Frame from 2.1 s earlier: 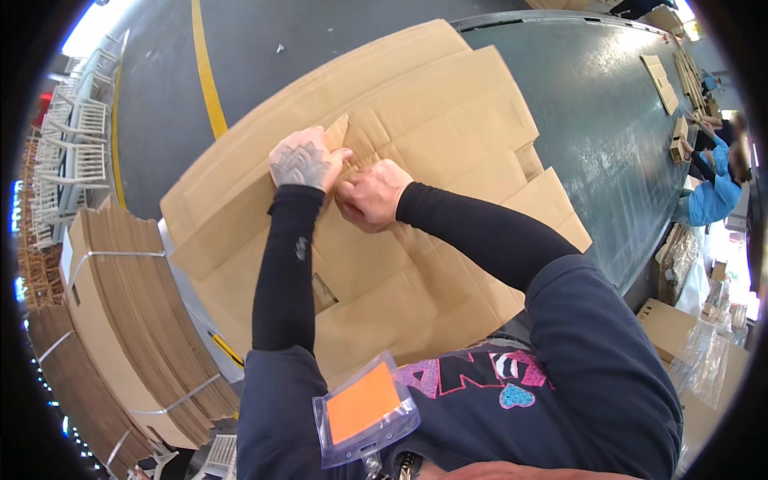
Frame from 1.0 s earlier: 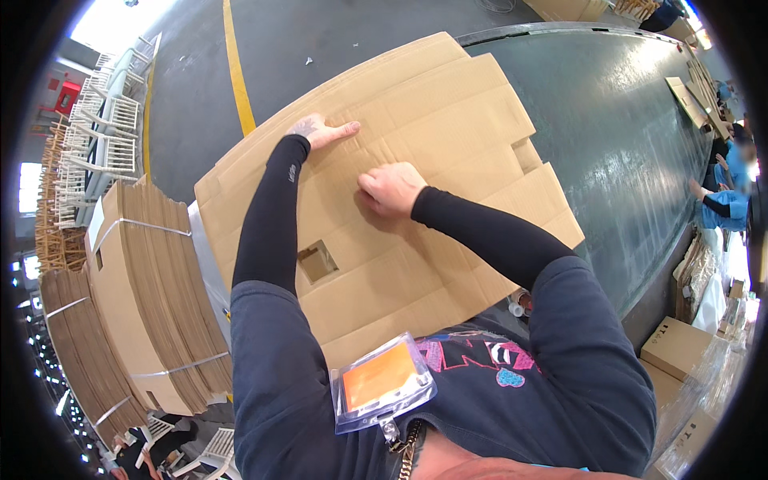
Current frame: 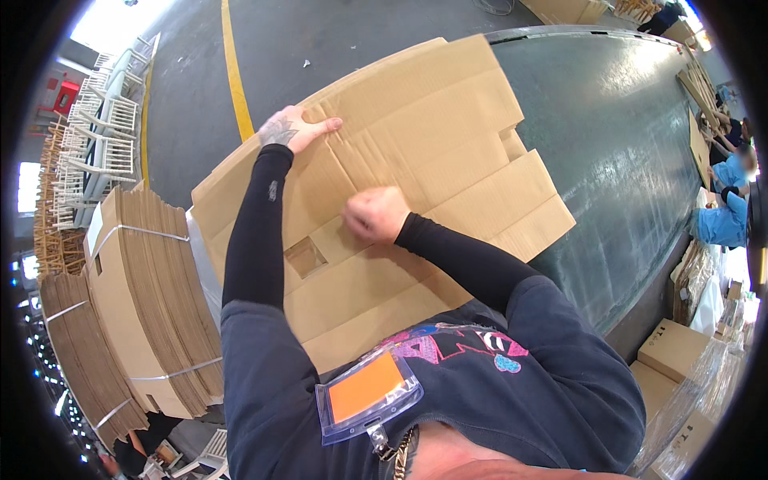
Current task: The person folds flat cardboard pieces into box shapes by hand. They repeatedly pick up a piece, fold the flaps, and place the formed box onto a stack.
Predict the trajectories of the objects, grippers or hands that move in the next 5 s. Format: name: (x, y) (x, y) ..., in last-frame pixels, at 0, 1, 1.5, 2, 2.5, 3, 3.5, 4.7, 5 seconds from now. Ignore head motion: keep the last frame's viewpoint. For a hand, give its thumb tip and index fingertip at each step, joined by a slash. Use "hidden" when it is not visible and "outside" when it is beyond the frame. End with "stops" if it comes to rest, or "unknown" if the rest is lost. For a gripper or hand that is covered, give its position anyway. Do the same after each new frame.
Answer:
bunch of creased brown cardboard sheets: (384, 210) (411, 252) (560, 400) (705, 292) (671, 199) (676, 217) stops
bunch of creased brown cardboard sheets: hidden hidden hidden hidden (427, 187) (370, 183) (343, 183) (378, 191) (398, 196)
left hand: (341, 125)/(301, 118) (349, 144)/(305, 145) (354, 201)/(326, 188) unknown
right hand: (347, 210)/(358, 206) (331, 205)/(326, 174) (488, 272)/(476, 261) (596, 237)/(588, 224) (625, 168)/(614, 163) (520, 147)/(525, 141) (517, 154)/(529, 144) (468, 246)/(448, 209) (468, 235)/(446, 219)

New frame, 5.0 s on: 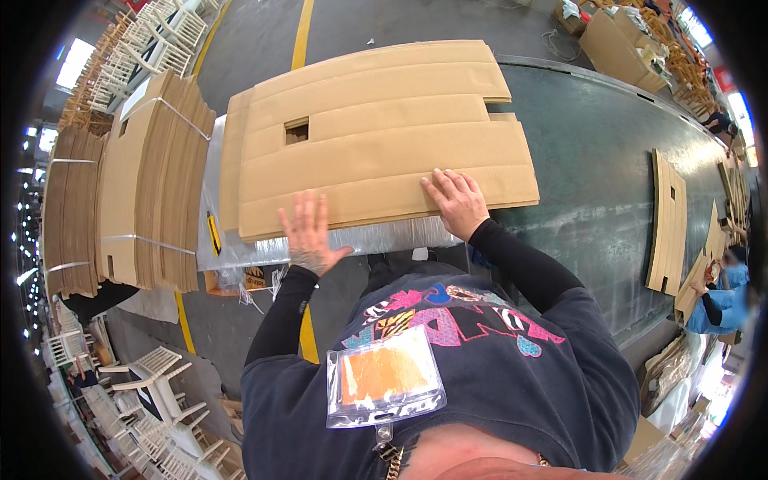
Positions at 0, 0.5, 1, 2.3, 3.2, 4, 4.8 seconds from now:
bunch of creased brown cardboard sheets: (384, 132) (396, 140) (397, 133) (335, 137) (345, 127) (398, 143) (382, 133)
left hand: (335, 231)/(305, 193) (325, 234)/(326, 205) (345, 224)/(345, 217) (371, 259)/(367, 256) (368, 252)/(365, 245) (386, 100)/(365, 92) (383, 105)/(369, 91)
right hand: (442, 202)/(424, 178) (451, 210)/(437, 185) (457, 203)/(442, 198) (323, 149)/(320, 123) (340, 138)/(342, 133) (360, 140)/(371, 143) (358, 141)/(370, 142)

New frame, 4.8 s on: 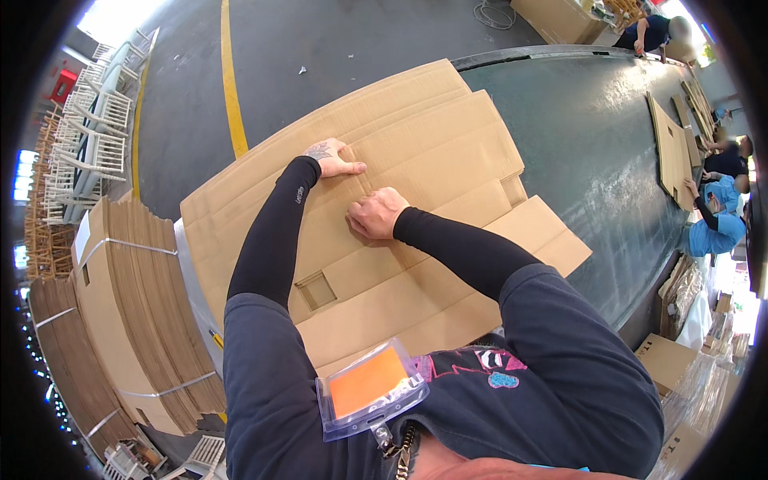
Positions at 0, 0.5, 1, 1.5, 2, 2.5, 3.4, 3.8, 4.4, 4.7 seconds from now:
bunch of creased brown cardboard sheets: (390, 234) (366, 219) (488, 282) (596, 287) (642, 165) (673, 233) stops
bunch of creased brown cardboard sheets: hidden hidden hidden (262, 275) (262, 275) (402, 241) (311, 273) (305, 270) (309, 290) (314, 289)
left hand: (365, 168)/(340, 149) (377, 187)/(360, 182) (358, 172)/(340, 163) (497, 111)/(506, 66) (292, 281)/(249, 283) (232, 327)/(229, 342) (252, 300)/(250, 312) (240, 293)/(235, 303) (251, 310)/(239, 322) (238, 307)/(233, 312)
right hand: (352, 223)/(365, 218) (365, 233)/(374, 225) (357, 211)/(364, 201) (564, 149)/(545, 127) (652, 195)/(652, 203) (507, 194)/(520, 177) (508, 183)/(525, 170) (488, 186)/(503, 173) (488, 201)/(500, 187) (485, 184)/(495, 185)

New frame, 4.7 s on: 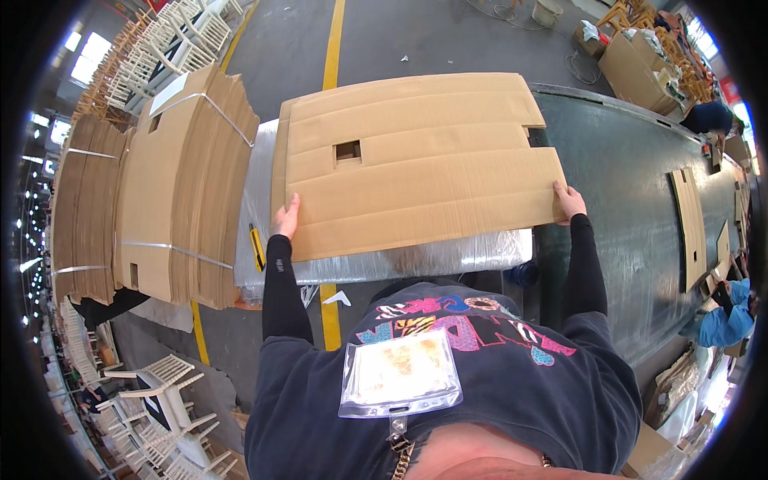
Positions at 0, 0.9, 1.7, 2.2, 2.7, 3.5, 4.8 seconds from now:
bunch of creased brown cardboard sheets: (420, 158) (436, 125) (435, 173) (460, 187) (474, 198) (481, 218) (437, 198)
left hand: (301, 192)/(288, 202) (303, 182)/(279, 164) (310, 218)/(272, 213) (361, 243)/(370, 220) (352, 252)/(360, 225) (391, 264)/(396, 252) (411, 290)/(410, 278)
right hand: (553, 179)/(559, 188) (565, 176)/(571, 163) (543, 207)/(551, 219) (503, 250)/(521, 207) (494, 242)/(489, 225) (499, 266)/(493, 251) (397, 185)/(393, 171)

